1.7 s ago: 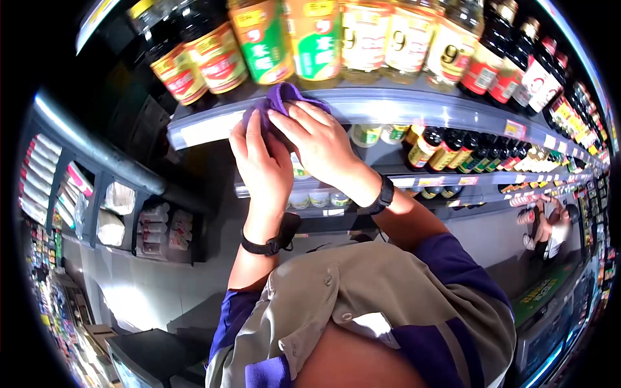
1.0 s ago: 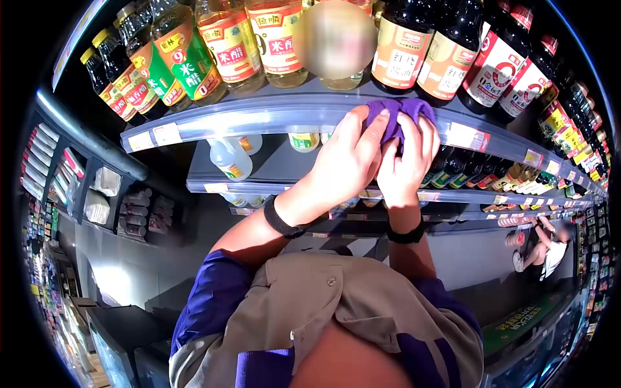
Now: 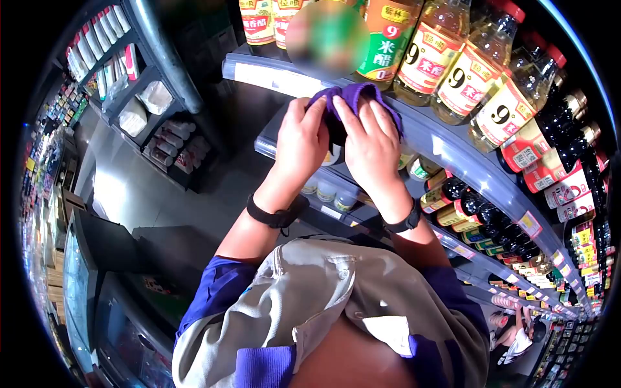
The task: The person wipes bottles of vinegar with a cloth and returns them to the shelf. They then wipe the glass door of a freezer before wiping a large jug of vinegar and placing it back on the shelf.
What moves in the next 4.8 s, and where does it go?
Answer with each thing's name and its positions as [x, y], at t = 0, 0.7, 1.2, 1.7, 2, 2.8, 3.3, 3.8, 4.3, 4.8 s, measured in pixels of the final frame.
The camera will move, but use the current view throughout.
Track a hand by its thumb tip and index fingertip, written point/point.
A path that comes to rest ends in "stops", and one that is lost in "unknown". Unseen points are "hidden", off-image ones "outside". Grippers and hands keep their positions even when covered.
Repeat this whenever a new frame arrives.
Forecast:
purple cloth: [349, 105] [407, 125] [486, 174] [509, 191] [534, 217] [553, 246] [530, 227] [481, 211] [375, 219] [338, 218]
left hand: [318, 119]/[323, 96] [380, 144]/[382, 123] [461, 185]/[470, 169] [491, 202]/[500, 190] [521, 225]/[529, 215] [538, 257]/[550, 246] [506, 243]/[517, 232] [459, 228]/[464, 216] [357, 217]/[355, 212] [307, 217]/[308, 205]
right hand: [352, 126]/[340, 96] [403, 150]/[401, 124] [482, 195]/[489, 178] [503, 214]/[515, 197] [526, 237]/[537, 223] [548, 252]/[557, 247] [528, 236]/[534, 231] [482, 223]/[481, 218] [394, 207]/[384, 194] [367, 190]/[356, 175]

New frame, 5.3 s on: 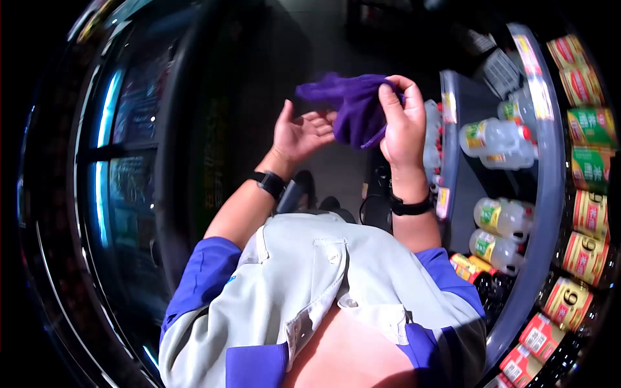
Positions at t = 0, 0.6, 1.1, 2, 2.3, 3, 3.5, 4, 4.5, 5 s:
purple cloth: [356, 107] [195, 87] [153, 68] [195, 17] [200, 4] [201, 2] [180, 6] [188, 2] [155, 17] [150, 20]
left hand: [290, 95]/[331, 104] [206, 100]/[220, 102] [135, 93]/[145, 90] [197, 23]/[188, 21] [200, 8]/[192, 6] [203, 6]/[192, 5] [180, 6]/[169, 8] [193, 4]/[183, 4] [161, 18]/[148, 22] [156, 20]/[145, 25]
right hand: [383, 84]/[383, 78] [174, 54]/[174, 44] [164, 33]/[162, 28] [197, 20]/[197, 10] [199, 6]/outside [204, 4]/outside [182, 6]/[179, 0] [192, 4]/outside [157, 17]/[156, 10] [150, 20]/[150, 13]

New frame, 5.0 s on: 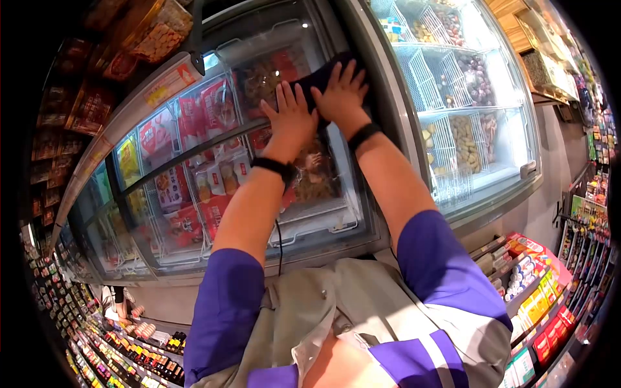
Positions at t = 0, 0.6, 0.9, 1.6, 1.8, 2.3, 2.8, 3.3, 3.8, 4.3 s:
purple cloth: [316, 85] [342, 170] [332, 153] [297, 177] [285, 124] [327, 203] [335, 184] [310, 247] [324, 251] [283, 257]
left hand: [314, 111]/[298, 83] [336, 208]/[330, 181] [329, 184]/[314, 151] [291, 221]/[274, 192] [281, 149]/[256, 123] [320, 251]/[306, 222] [320, 212]/[315, 191] [304, 274]/[300, 259] [309, 269]/[313, 254] [277, 275]/[280, 265]
right hand: [315, 86]/[342, 62] [343, 187]/[358, 158] [336, 160]/[358, 134] [290, 206]/[287, 176] [285, 132]/[295, 103] [323, 231]/[315, 211] [326, 198]/[337, 174] [314, 266]/[311, 258] [328, 261]/[329, 253] [295, 274]/[291, 271]

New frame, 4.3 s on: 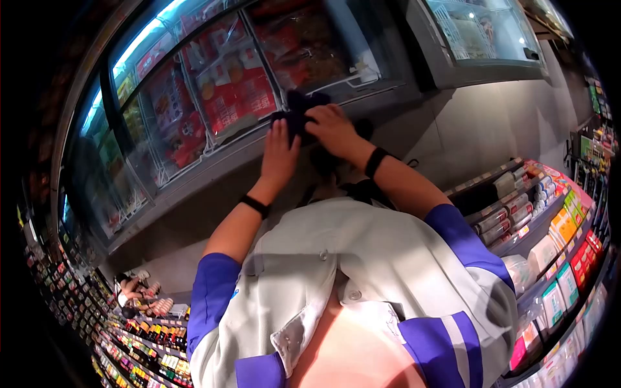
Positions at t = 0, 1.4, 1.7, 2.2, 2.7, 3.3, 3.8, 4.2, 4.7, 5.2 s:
purple cloth: [299, 114] outside outside outside outside outside [219, 1] outside [209, 78] [286, 59]
left hand: [293, 146]/[296, 131] outside outside outside outside outside [221, 11]/[203, 10] outside [209, 100]/[209, 99] [295, 89]/[293, 73]
right hand: [315, 132]/[310, 126] outside outside outside outside outside outside outside [216, 96]/[214, 78] [296, 51]/[298, 39]

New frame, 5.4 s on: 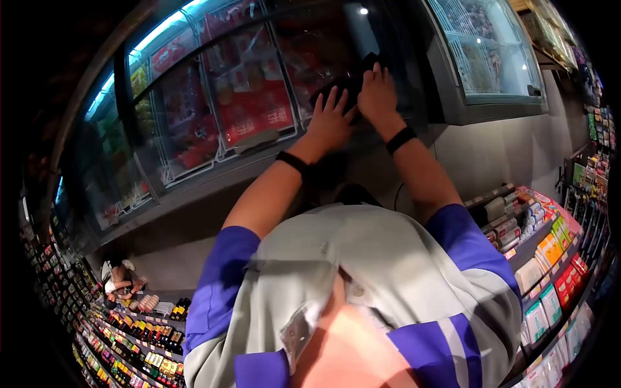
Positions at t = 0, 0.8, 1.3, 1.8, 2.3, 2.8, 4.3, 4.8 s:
purple cloth: [349, 87] [375, 108] [275, 148] [190, 176] [260, 114] [206, 149] [245, 67] [218, 80]
left hand: [352, 125]/[355, 104] [366, 138]/[375, 124] [260, 178]/[274, 167] [195, 201]/[199, 188] [249, 128]/[257, 116] [202, 170]/[207, 162] [234, 100]/[237, 79] [214, 110]/[213, 89]
right hand: [363, 87]/[367, 74] [385, 114]/[385, 101] [282, 164]/[280, 153] [197, 183]/[194, 177] [267, 111]/[272, 99] [214, 150]/[212, 141] [248, 58]/[271, 27] [228, 86]/[236, 54]

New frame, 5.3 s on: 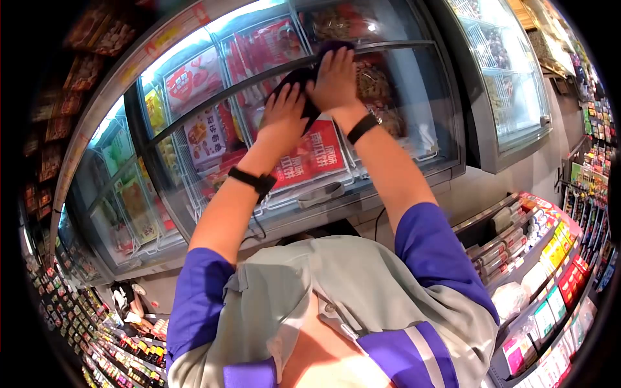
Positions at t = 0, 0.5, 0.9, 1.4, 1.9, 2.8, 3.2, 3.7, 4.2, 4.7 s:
purple cloth: [309, 85] [335, 72] [271, 99] [254, 65] [273, 44] [263, 21] [212, 71] [220, 42] [161, 122] [151, 164]
left hand: [305, 118]/[306, 91] [328, 101]/[326, 74] [279, 133]/[266, 104] [255, 85]/[236, 68] [279, 66]/[264, 49] [265, 44]/[249, 29] [228, 86]/[214, 74] [221, 69]/[207, 61] [165, 136]/[165, 131] [160, 185]/[161, 178]
right hand: [310, 78]/[331, 49] [336, 61]/[368, 42] [274, 95]/[276, 61] [266, 60]/[272, 34] [274, 35]/[290, 7] [271, 19]/[268, 3] [207, 64]/[197, 42] [226, 33]/[230, 1] [166, 117]/[158, 109] [152, 159]/[143, 149]

